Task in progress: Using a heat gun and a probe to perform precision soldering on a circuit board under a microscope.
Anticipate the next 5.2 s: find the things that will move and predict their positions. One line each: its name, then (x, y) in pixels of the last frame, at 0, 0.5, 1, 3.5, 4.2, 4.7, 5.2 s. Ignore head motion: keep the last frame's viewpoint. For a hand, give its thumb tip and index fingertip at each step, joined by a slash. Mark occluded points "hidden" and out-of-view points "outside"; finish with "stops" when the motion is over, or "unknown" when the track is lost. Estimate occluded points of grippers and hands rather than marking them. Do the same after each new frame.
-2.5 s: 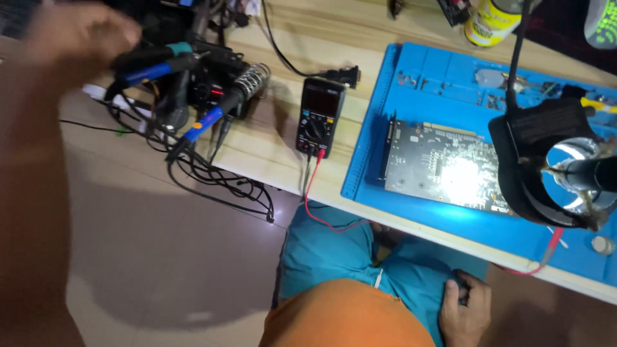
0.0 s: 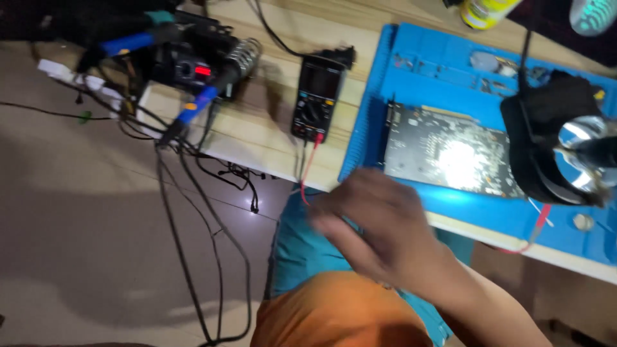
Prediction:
black heat gun: hidden hidden (9, 264) (353, 269) (420, 168) (437, 163) (439, 150)
blue soldering iron with orange dial: (204, 97) (197, 94) (378, 249) (422, 244) (524, 262) (536, 235) (527, 235)
right hand: (319, 218)/(315, 212) (209, 94)/(208, 67) (355, 242)/(357, 240) (423, 260)/(417, 252) (507, 251)/(521, 238) (519, 218)/(523, 210) (507, 219)/(515, 208)

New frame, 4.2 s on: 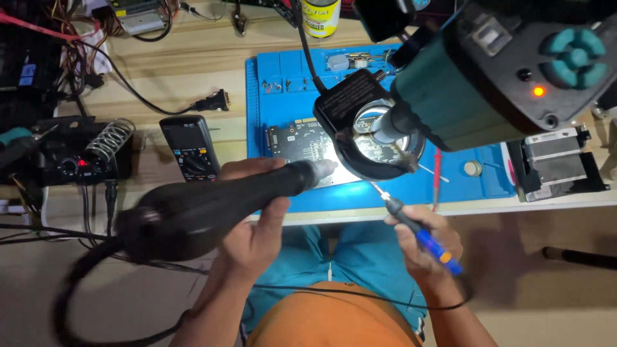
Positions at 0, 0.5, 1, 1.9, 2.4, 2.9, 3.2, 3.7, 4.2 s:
black heat gun: (217, 204) (265, 184) (272, 169) (273, 165) stops
blue soldering iron with orange dial: (416, 230) (424, 201) (417, 203) stops
left hand: (281, 201)/(273, 164) (313, 182)/(298, 152) (319, 174)/(309, 149) (322, 172)/(319, 156) stops
right hand: (399, 226)/(407, 209) (404, 191)/(408, 182) (397, 194)/(399, 183) stops

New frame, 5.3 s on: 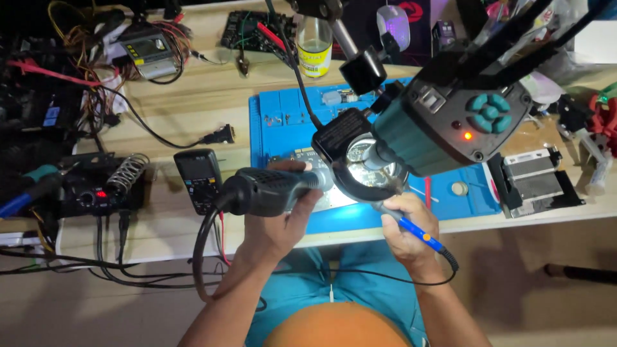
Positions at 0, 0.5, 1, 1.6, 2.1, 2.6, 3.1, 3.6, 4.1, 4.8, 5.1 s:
left hand: (315, 194)/(306, 171) (317, 195)/(307, 170) (317, 193)/(312, 181) (317, 193)/(308, 176) (317, 193)/(310, 179) stops

